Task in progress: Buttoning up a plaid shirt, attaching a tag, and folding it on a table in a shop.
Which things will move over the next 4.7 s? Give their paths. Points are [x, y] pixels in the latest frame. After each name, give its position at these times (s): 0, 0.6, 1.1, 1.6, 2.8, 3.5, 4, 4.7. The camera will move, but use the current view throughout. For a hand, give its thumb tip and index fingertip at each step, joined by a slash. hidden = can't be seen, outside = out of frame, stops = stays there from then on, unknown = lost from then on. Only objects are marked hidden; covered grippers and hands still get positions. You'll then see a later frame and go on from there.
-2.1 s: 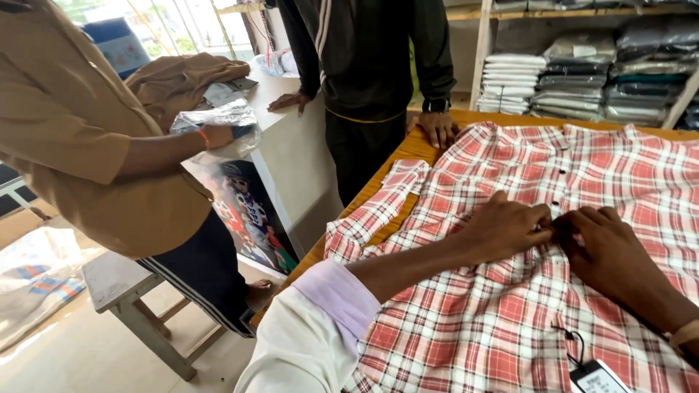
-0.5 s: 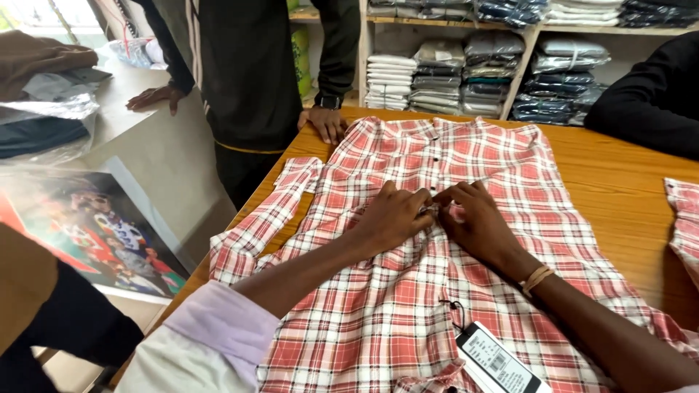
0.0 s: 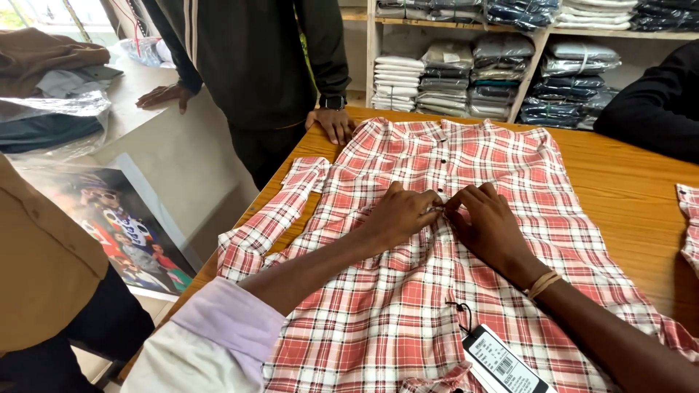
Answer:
left hand: [440, 216]/[435, 203] [442, 220]/[442, 209] [440, 205]/[445, 204] [439, 212]/[433, 206] [443, 217]/[438, 209] [439, 213]/[432, 211] [443, 215]/[428, 218] [438, 215]/[426, 218]

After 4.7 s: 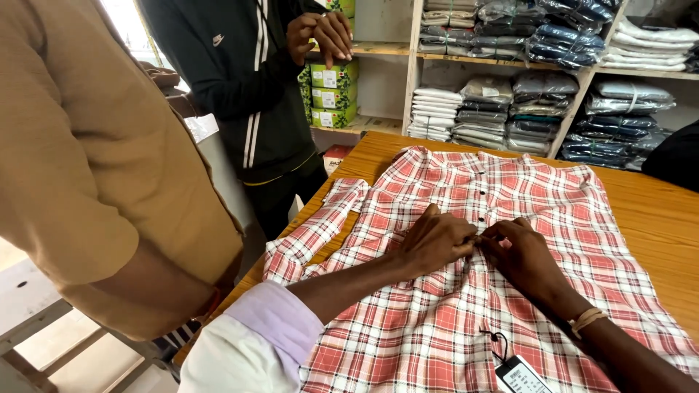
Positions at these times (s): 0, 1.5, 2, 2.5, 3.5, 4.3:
left hand: [472, 243]/[459, 245] [461, 234]/[471, 228] [475, 237]/[464, 238] [476, 290]/[474, 262] [464, 320]/[475, 279] [460, 292]/[485, 280]
right hand: [481, 245]/[485, 241] [481, 249]/[487, 243] [493, 257]/[485, 250] [487, 277]/[494, 267] [504, 241]/[494, 207] [488, 257]/[490, 243]

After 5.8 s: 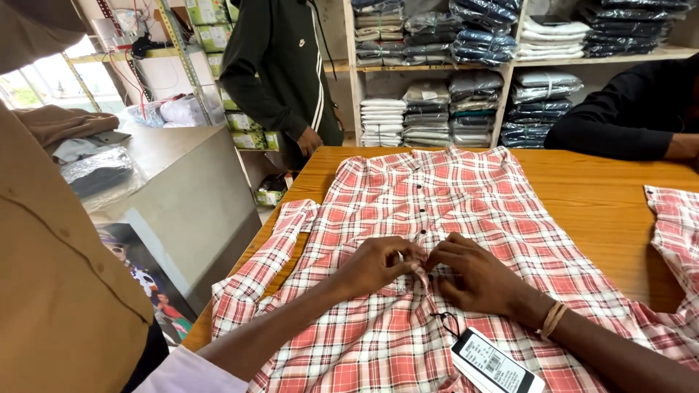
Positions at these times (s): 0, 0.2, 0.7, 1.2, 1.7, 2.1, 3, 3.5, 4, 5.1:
left hand: [417, 263]/[420, 255] [406, 268]/[421, 263] [421, 278]/[422, 269] [423, 273]/[422, 258] [422, 275]/[425, 263] [422, 273]/[422, 257] [424, 276]/[426, 265] [423, 277]/[423, 268] [421, 276]/[421, 261] [424, 279]/[425, 270]
right hand: [445, 281]/[434, 272] [440, 283]/[434, 273] [438, 280]/[438, 273] [437, 273]/[442, 268] [436, 273]/[439, 265] [437, 272]/[439, 265] [434, 268]/[444, 269] [435, 284]/[435, 270] [437, 283]/[434, 273] [439, 274]/[439, 265]

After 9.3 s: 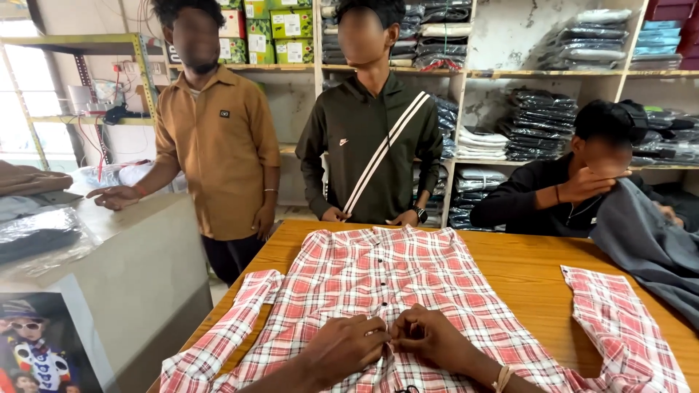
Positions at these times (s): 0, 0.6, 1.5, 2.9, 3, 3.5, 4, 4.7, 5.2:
left hand: [385, 351]/[387, 342] [381, 356]/[379, 340] [390, 357]/[384, 345] [379, 360]/[403, 335] [381, 362]/[394, 344] [378, 359]/[379, 349] [384, 360]/[386, 348] [384, 357]/[384, 349] [385, 352]/[384, 342]
right hand: [393, 347]/[397, 339] [396, 345]/[403, 342] [400, 351]/[403, 349] [396, 364]/[395, 357] [397, 364]/[394, 358] [398, 360]/[402, 355] [400, 356]/[401, 354] [398, 354]/[403, 349] [402, 350]/[401, 351]

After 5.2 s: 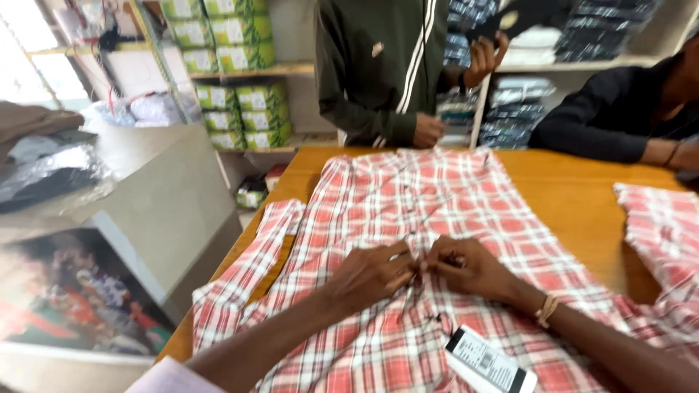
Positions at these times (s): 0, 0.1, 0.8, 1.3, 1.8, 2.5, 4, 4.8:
red and white plaid shirt: [417, 253] [416, 255] [417, 272] stops
left hand: [410, 276]/[409, 267] [408, 277]/[409, 268] [411, 283]/[410, 277] [412, 282]/[410, 271] [414, 285]/[413, 274] [415, 283]/[412, 266] [402, 279]/[426, 259] [418, 289]/[409, 274]

